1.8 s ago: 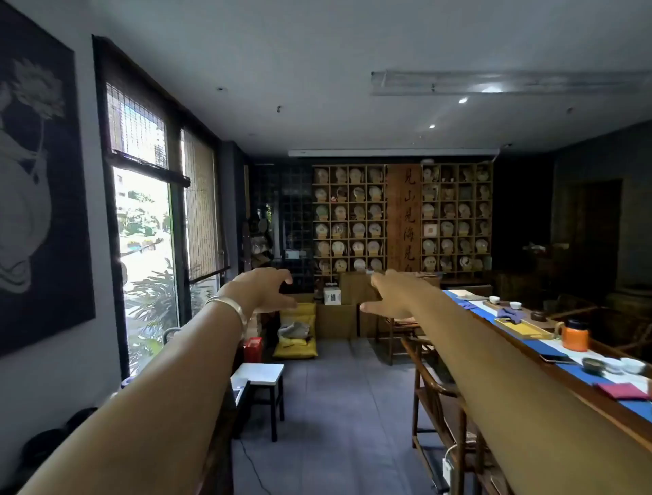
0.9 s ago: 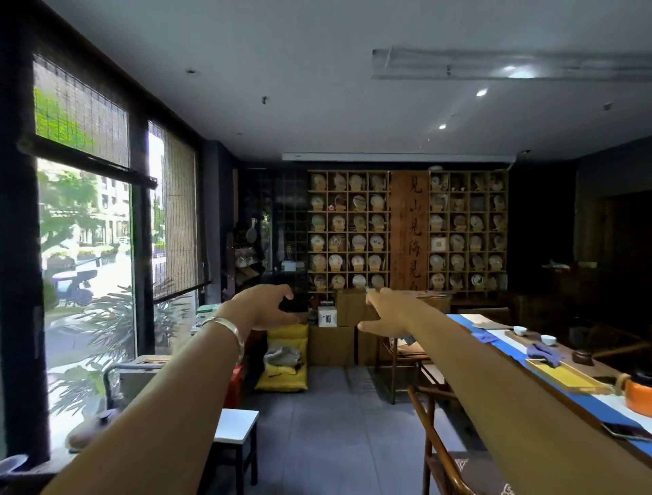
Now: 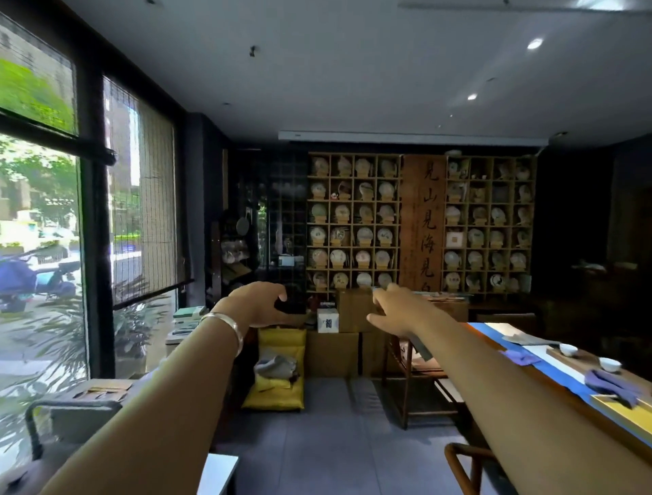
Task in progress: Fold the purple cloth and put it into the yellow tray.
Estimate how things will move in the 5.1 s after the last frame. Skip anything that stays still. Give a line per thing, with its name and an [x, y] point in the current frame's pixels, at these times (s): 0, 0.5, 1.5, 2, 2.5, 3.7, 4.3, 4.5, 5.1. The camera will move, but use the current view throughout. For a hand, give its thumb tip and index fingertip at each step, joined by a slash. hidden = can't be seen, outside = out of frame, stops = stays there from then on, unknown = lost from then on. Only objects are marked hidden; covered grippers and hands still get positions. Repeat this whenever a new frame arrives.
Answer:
left hand: [290, 317]/[285, 299] [306, 301]/[308, 290] [402, 266]/[402, 261] [447, 258]/[451, 253] [495, 271]/[501, 267] [597, 287]/[606, 286] [608, 332]/[619, 335] [602, 348]/[610, 351] [599, 373]/[608, 375]
right hand: [367, 316]/[373, 296] [369, 299]/[375, 289] [432, 268]/[437, 261] [470, 261]/[478, 255] [521, 271]/[532, 268] [615, 293]/[630, 293] [621, 338]/[636, 339] [618, 359]/[628, 362] [615, 382]/[624, 385]

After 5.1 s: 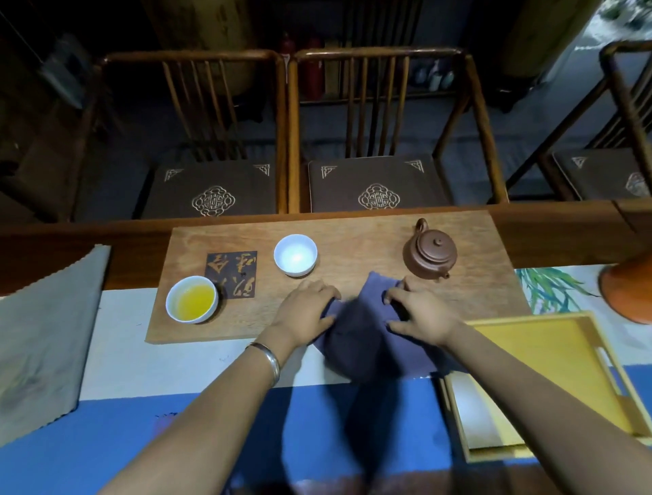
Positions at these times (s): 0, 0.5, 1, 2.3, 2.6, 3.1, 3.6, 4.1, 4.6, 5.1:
dark purple cloth with gold flowers: [371, 335] [377, 338] [386, 331] [289, 463] [295, 433] [306, 402] [305, 399] [298, 407] [301, 407] [303, 465]
left hand: [331, 315]/[336, 297] [323, 319]/[310, 322] [294, 289]/[285, 304] [213, 493]/outside [227, 414]/[226, 425] [242, 347]/[238, 353] [241, 341]/[235, 343] [221, 390]/[219, 376] [221, 443]/[224, 438] [218, 491]/outside
right hand: [389, 323]/[386, 302] [406, 305]/[412, 304] [435, 302]/[440, 293] outside [373, 439]/[371, 453] [372, 366]/[382, 380] [375, 365]/[383, 374] [379, 404]/[385, 397] [373, 463]/[372, 453] outside

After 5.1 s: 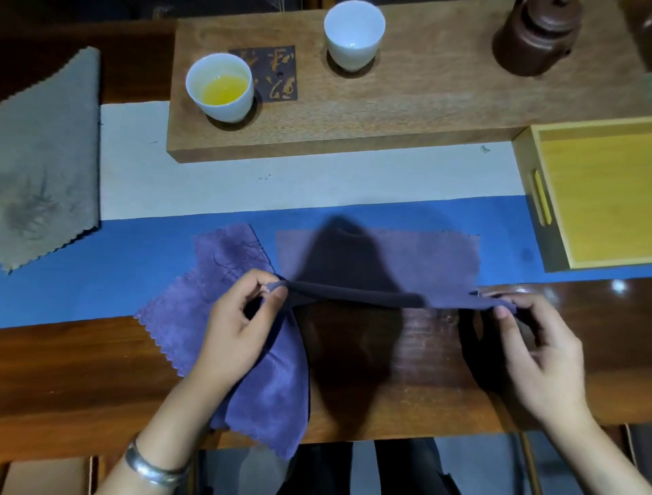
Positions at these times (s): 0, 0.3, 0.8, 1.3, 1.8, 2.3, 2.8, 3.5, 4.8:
dark purple cloth with gold flowers: [379, 268] [382, 258] [376, 257] [376, 256] [374, 254] [393, 242] [434, 253] [435, 250] outside
left hand: [283, 288]/[285, 295] [284, 233]/[281, 243] [291, 228]/[283, 237] [277, 246]/[272, 237] [311, 262]/[282, 260] [375, 243]/[365, 251] [384, 239]/[392, 244] [437, 237]/[442, 237] outside/[635, 153]
right hand: [496, 305]/[496, 307] [481, 246]/[481, 247] [465, 236]/[469, 235] [489, 251]/[493, 236] [386, 271]/[385, 252] [379, 279]/[392, 248] [474, 263]/[472, 273] [475, 255]/[485, 262] outside

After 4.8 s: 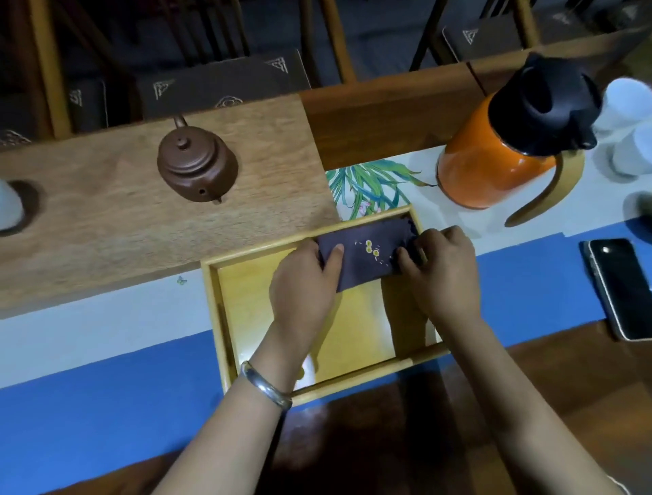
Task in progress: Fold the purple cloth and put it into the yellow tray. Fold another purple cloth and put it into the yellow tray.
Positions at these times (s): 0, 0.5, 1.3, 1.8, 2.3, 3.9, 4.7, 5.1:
dark purple cloth with gold flowers: [368, 251] [365, 252] hidden hidden hidden [282, 324] stops
left hand: [336, 241]/[322, 261] [321, 249]/[304, 264] outside outside outside unknown
right hand: [403, 246]/[421, 249] [407, 238]/[422, 256] outside outside outside unknown

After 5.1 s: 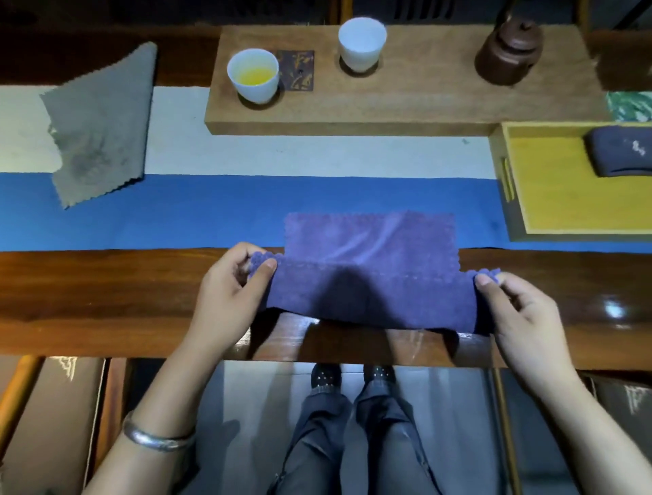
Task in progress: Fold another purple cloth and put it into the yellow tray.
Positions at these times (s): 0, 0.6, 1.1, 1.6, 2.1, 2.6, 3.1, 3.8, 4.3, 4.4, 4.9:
bright purple scalloped cloth: [371, 276] [371, 259] [368, 261] [372, 259] [372, 259] [370, 280] [374, 262] [371, 263] [376, 263] [373, 262] [394, 259]
left hand: [273, 259]/[270, 270] [286, 214]/[279, 231] [286, 211]/[277, 224] [266, 229]/[256, 231] [289, 307]/[290, 286] [274, 305]/[276, 302] [284, 230]/[281, 238] [280, 234]/[275, 242] [296, 263]/[278, 276] [294, 260]/[282, 271] [347, 244]/[343, 236]
right hand: [479, 276]/[480, 303] [464, 217]/[470, 241] [452, 215]/[456, 220] [473, 225]/[475, 218] [456, 305]/[454, 291] [468, 325]/[465, 322] [461, 247]/[467, 237] [452, 243]/[465, 234] [456, 269]/[470, 260] [449, 268]/[465, 259] [452, 264]/[465, 258]

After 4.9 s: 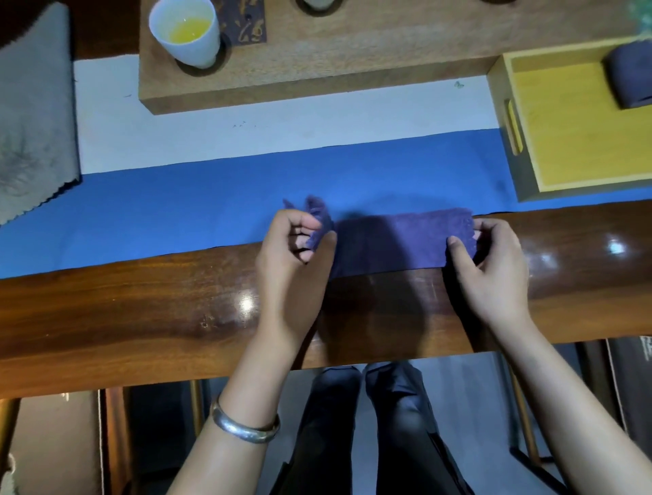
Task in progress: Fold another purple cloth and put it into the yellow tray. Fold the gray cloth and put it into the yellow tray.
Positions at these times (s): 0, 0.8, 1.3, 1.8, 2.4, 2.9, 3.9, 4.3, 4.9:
bright purple scalloped cloth: [385, 241] [410, 230] [423, 235] [435, 237] [647, 149] outside outside outside hidden
left hand: [326, 234]/[320, 228] [465, 240]/[464, 235] [387, 239]/[366, 232] [425, 238]/[394, 223] [616, 145]/[592, 131] outside/[634, 137] [606, 69]/[589, 64] [288, 66]/[257, 43] outside
right hand: [454, 238]/[468, 229] [483, 220]/[473, 232] [478, 229]/[474, 234] [455, 232]/[468, 241] outside/[649, 141] outside outside [493, 16]/outside outside

